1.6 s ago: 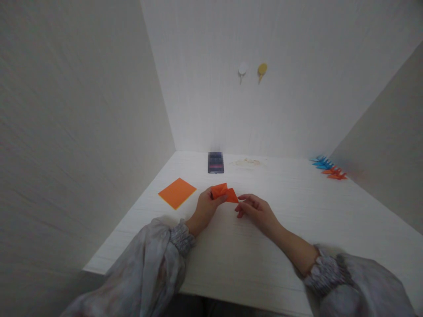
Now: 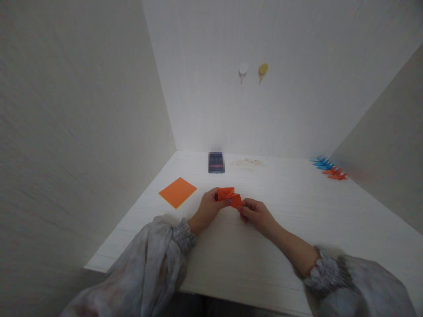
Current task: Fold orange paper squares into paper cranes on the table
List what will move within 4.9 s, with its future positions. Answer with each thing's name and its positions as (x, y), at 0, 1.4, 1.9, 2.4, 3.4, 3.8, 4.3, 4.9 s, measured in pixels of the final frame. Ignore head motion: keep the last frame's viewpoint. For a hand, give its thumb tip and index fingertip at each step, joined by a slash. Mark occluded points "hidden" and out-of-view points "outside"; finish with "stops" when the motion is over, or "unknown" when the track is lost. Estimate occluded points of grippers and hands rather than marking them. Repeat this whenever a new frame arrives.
partly folded orange paper: (229, 196) (238, 199) (233, 201) (233, 201) (228, 197) (229, 197) (228, 197) (226, 194)
left hand: (234, 201)/(230, 196) (229, 191)/(235, 198) (235, 202)/(233, 199) (233, 203)/(233, 201) (229, 197)/(231, 196) (229, 195)/(233, 195) (228, 191)/(232, 196) (225, 189)/(227, 195)
right hand: (236, 208)/(241, 212) (240, 207)/(244, 214) (234, 207)/(237, 213) (240, 202)/(238, 204) (238, 209)/(230, 196) (237, 211)/(228, 197) (236, 212)/(228, 201) (236, 203)/(234, 207)

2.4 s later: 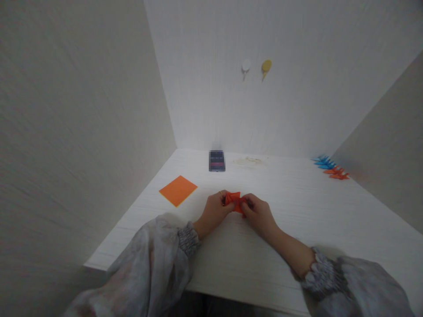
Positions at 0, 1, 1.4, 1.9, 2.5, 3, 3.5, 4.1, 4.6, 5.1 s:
partly folded orange paper: (235, 202) (230, 198) (231, 198) (231, 198) (228, 195) (233, 202) (234, 207) stops
left hand: (235, 204)/(235, 202) (232, 198)/(233, 197) (231, 196)/(235, 196) (231, 192)/(234, 197) (228, 190)/(230, 196) (235, 200)/(231, 196) (238, 205)/(236, 200) stops
right hand: (242, 203)/(240, 205) (241, 209)/(233, 197) (240, 212)/(231, 198) (239, 213)/(231, 202) (238, 204)/(236, 208) (245, 199)/(241, 195) (246, 202)/(242, 198) (246, 204)/(241, 200) (250, 201)/(245, 199) (251, 203)/(246, 205)

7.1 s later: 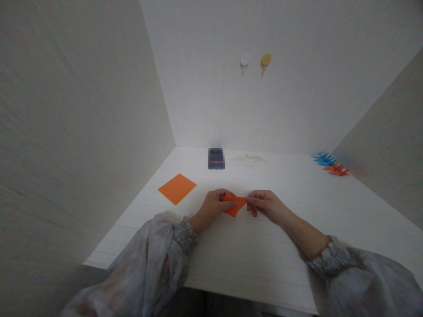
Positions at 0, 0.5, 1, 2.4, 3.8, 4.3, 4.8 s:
partly folded orange paper: (234, 204) (236, 204) (236, 204) (236, 209) (238, 211) (239, 211) (244, 209)
left hand: (239, 204)/(235, 198) (240, 204)/(236, 198) (240, 203)/(237, 199) (242, 207)/(239, 207) (243, 211)/(235, 203) (244, 205)/(237, 203) (243, 202)/(240, 199)
right hand: (246, 199)/(247, 203) (249, 194)/(250, 203) (241, 199)/(243, 202) (241, 201)/(244, 207) (240, 205)/(240, 208) (241, 204)/(241, 208) (245, 201)/(246, 206)

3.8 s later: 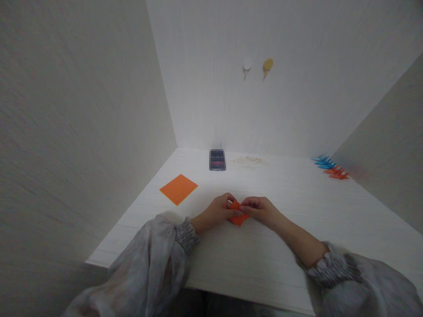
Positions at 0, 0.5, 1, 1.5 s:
left hand: (243, 214)/(236, 205) (244, 208)/(238, 205) (244, 205)/(240, 201) (242, 210)/(237, 200)

